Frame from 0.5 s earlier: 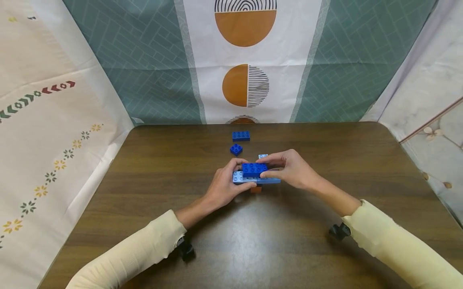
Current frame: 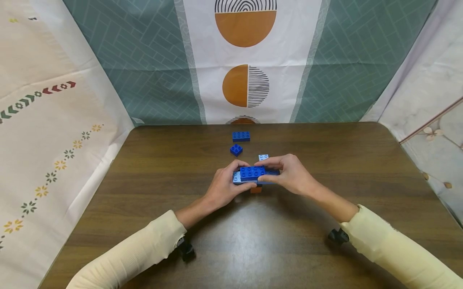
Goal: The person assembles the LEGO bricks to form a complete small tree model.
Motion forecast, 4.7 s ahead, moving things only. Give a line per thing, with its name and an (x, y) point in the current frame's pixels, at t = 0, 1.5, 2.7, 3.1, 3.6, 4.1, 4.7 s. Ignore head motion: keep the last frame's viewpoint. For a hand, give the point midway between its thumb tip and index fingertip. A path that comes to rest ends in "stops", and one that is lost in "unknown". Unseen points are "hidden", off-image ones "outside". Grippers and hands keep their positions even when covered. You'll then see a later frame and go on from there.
right hand: (255, 174) (253, 175) (253, 173) (254, 152) (242, 144) (234, 148) (234, 148)

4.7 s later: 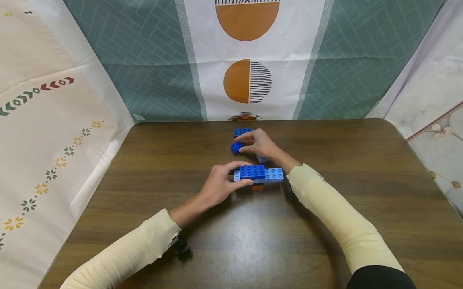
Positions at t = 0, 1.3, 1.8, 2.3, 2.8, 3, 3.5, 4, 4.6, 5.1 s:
dark blue 2x2 brick: (237, 148) (271, 162) (273, 170) stops
left hand: (250, 174) (250, 173) (250, 174) (250, 174) (250, 174) (251, 174) (251, 174) (250, 175) (241, 155) (232, 129)
right hand: (235, 145) (268, 161) (268, 170) (268, 170) (268, 171) (268, 172) (264, 173) stops

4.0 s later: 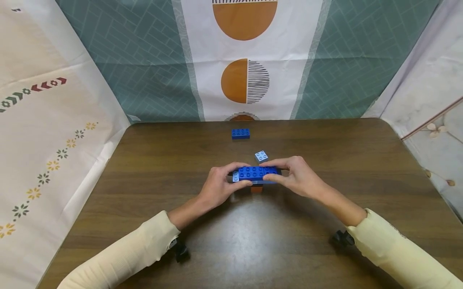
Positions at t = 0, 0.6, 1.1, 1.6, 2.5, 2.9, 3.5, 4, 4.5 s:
medium blue 2x4 brick: (241, 133) (241, 133) (241, 133) (241, 134) (242, 146) (250, 155) (257, 167) (259, 169) (260, 170)
left hand: (249, 176) (240, 156) (230, 129) (235, 130) (234, 144) (239, 154) (246, 165) (249, 168) (249, 170)

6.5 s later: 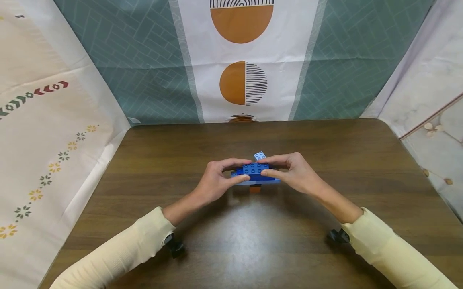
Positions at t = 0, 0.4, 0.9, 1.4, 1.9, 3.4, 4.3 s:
right hand: (259, 167) (258, 169) (263, 154) (262, 149) (260, 153) (259, 149) (257, 165)

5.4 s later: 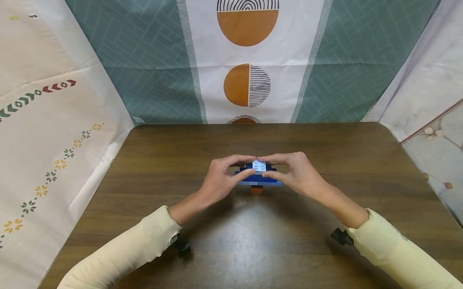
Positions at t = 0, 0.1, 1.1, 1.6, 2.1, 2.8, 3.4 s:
LEGO tree base with light blue layer and orange trunk: (258, 184) (258, 184) (258, 183) (258, 184) (256, 177) (256, 169) (255, 166)
dark blue 2x4 brick: (251, 179) (251, 179) (251, 179) (252, 179) (251, 171) (249, 159) (249, 158)
dark blue 2x2 brick: (271, 180) (271, 180) (273, 177) (273, 178) (270, 170) (266, 158) (265, 157)
medium blue 2x4 brick: (257, 173) (257, 173) (259, 175) (258, 175) (257, 165) (254, 152) (254, 152)
pale blue 2x2 brick: (259, 166) (259, 166) (259, 167) (258, 167) (257, 155) (254, 146) (253, 147)
left hand: (253, 166) (253, 166) (239, 172) (235, 177) (233, 173) (232, 167) (233, 165)
right hand: (259, 169) (259, 169) (275, 176) (277, 179) (276, 173) (275, 164) (273, 163)

